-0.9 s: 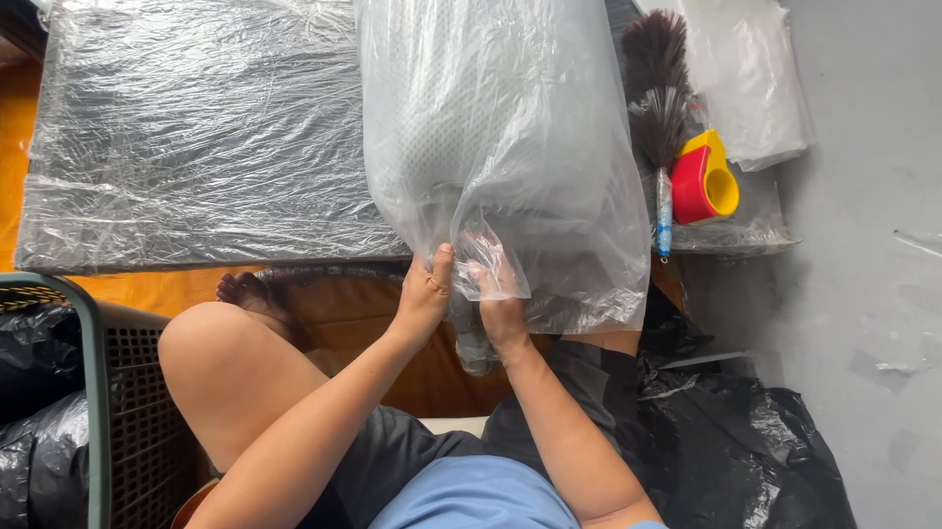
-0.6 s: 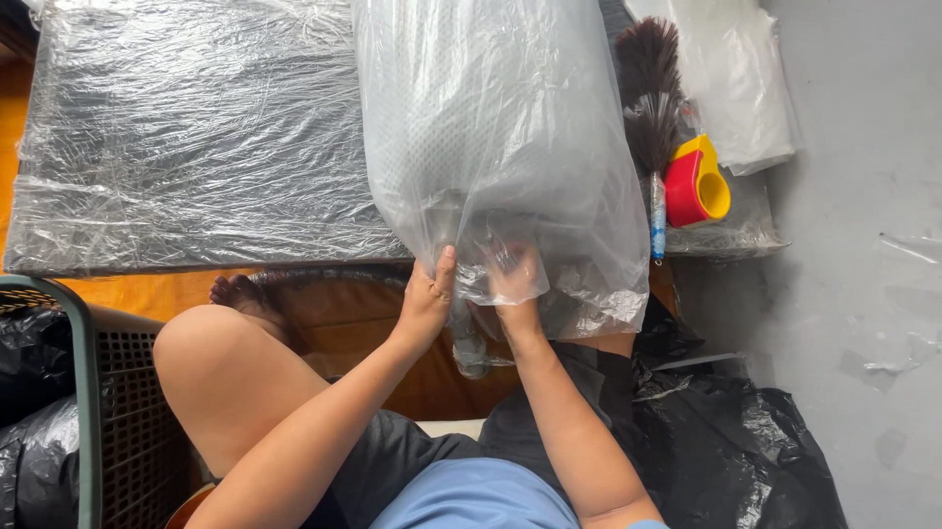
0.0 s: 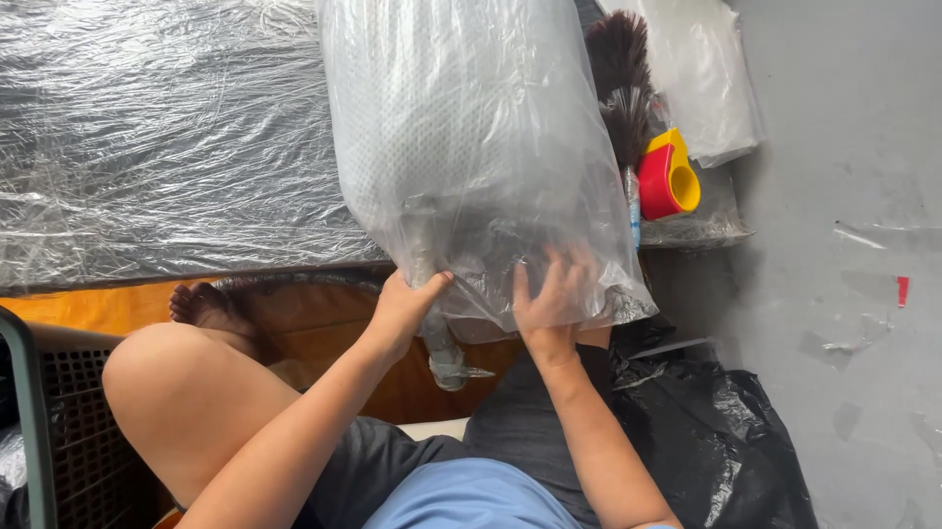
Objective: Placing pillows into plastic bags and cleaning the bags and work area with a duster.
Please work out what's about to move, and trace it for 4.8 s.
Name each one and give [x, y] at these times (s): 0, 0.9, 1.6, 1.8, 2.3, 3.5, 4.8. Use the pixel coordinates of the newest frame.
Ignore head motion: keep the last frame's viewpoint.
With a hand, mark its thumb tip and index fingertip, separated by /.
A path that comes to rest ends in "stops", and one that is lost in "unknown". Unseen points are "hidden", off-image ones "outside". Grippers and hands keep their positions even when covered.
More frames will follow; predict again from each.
right hand: [515, 264]/[539, 249] [519, 295]/[540, 266] [622, 311]/[621, 306] [609, 314]/[601, 326] [556, 277]/[560, 234] [503, 316]/[510, 275] [486, 308]/[480, 296]

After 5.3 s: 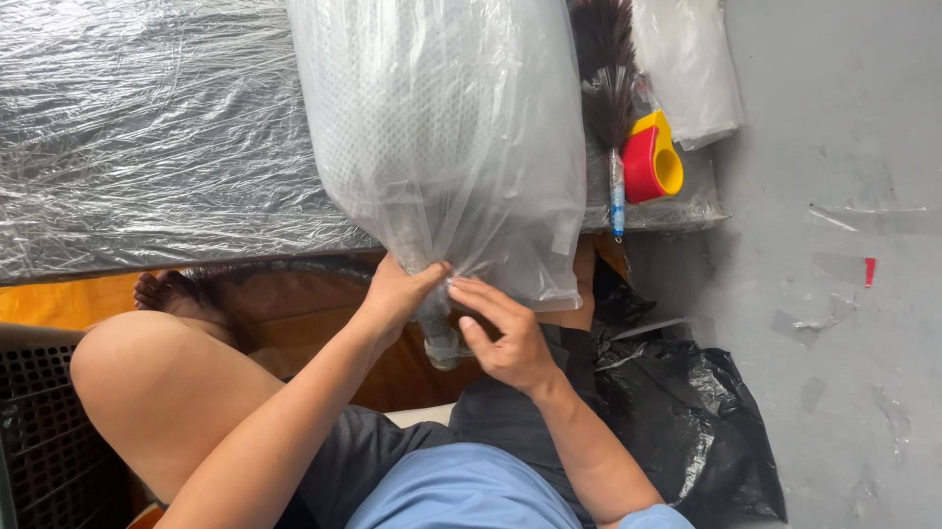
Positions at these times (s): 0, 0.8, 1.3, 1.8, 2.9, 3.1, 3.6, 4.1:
clear plastic bag with white pillow: [442, 140] [435, 140] [430, 138] [431, 136] [454, 40] [445, 52] [438, 22] [444, 45]
plastic-wrapped grey vacuum hose with nozzle: [442, 342] [440, 337] [442, 335] [446, 337] [485, 325] [484, 333] [463, 349] [462, 313]
left hand: [458, 265]/[428, 249] [464, 255]/[428, 240] [461, 260]/[429, 241] [464, 256]/[429, 240] [487, 243]/[449, 218] [490, 239]/[451, 216] [466, 257]/[437, 218] [451, 286]/[427, 246]
right hand: [469, 312]/[458, 289] [470, 305]/[464, 297] [503, 321]/[491, 309] [549, 256]/[527, 258] [475, 205]/[485, 211] [446, 203]/[451, 212] [431, 200]/[416, 219] [417, 213]/[419, 229]

